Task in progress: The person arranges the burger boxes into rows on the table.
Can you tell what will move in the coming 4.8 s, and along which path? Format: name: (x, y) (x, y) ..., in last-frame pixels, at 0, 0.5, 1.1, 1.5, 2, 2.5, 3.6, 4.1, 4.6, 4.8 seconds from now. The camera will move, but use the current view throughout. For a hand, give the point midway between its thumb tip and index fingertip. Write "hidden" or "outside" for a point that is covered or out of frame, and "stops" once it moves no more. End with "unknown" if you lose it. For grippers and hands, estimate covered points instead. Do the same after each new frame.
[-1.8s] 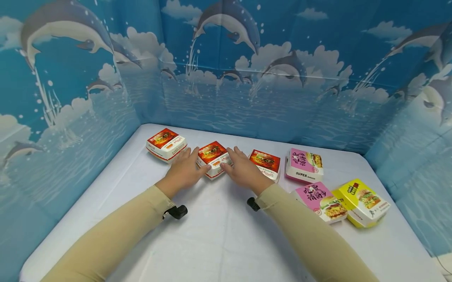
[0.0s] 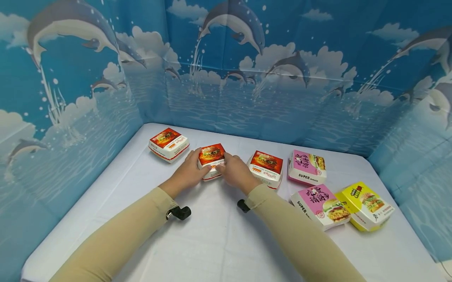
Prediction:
red and white burger box: (213, 160) (208, 162) (204, 171) (203, 177) (202, 183) stops
left hand: (213, 157) (209, 157) (206, 164) (204, 170) (205, 176) (206, 177) stops
right hand: (227, 160) (222, 162) (220, 168) (218, 174) (218, 179) (218, 182) stops

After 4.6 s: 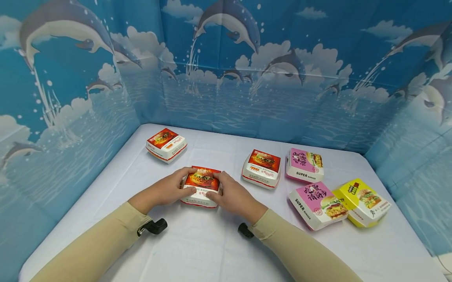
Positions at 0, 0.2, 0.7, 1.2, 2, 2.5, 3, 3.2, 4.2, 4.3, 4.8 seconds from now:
red and white burger box: (167, 144) (167, 144) (167, 144) (167, 144) (167, 144) (168, 144) (169, 144) (171, 144) (179, 145) (181, 145) (188, 146)
left hand: (204, 179) (204, 179) (204, 178) (202, 174) (170, 142) (168, 139) (169, 139) (171, 140) (181, 141) (182, 141) (190, 143)

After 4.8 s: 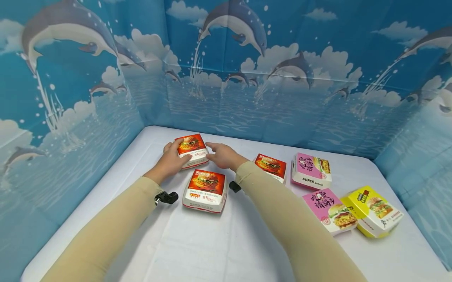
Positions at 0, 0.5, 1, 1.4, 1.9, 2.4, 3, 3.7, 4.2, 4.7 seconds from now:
red and white burger box: (191, 150) (194, 150) (197, 147) (202, 146) (206, 146) (208, 148) (209, 150) (209, 153) stops
left hand: (194, 146) (197, 146) (199, 144) (203, 143) (207, 143) (211, 144) (210, 145) stops
right hand: (212, 150) (211, 150) (215, 146) (219, 145) (223, 145) (226, 147) (226, 150) (225, 152) (225, 155) (224, 158)

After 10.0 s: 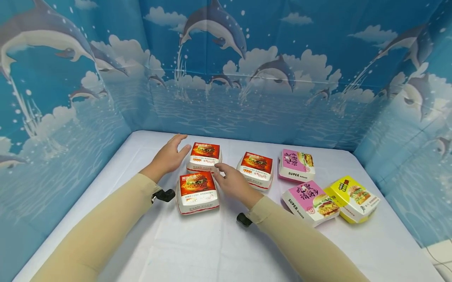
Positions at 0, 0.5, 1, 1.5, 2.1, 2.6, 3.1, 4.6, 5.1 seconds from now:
red and white burger box: (255, 170) (255, 170) (255, 170) (255, 170) (254, 170) (253, 170) (254, 170) (248, 161) (248, 161)
left hand: (196, 141) (199, 180) (200, 186) (201, 180) (244, 151) (255, 160) (256, 163) (249, 156) (249, 157)
right hand: (220, 169) (216, 183) (216, 192) (224, 187) (269, 162) (271, 166) (270, 167) (263, 158) (263, 159)

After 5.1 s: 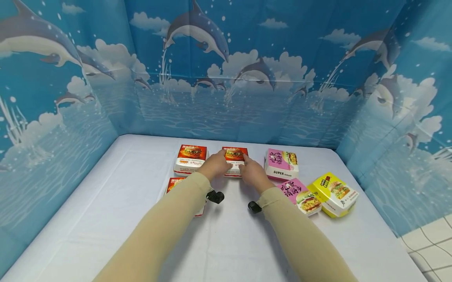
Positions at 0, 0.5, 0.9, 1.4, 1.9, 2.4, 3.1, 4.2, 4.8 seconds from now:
right hand: (249, 159) (249, 160) (249, 159) (249, 159) (248, 159) (250, 158) (277, 163) (298, 192) (299, 191)

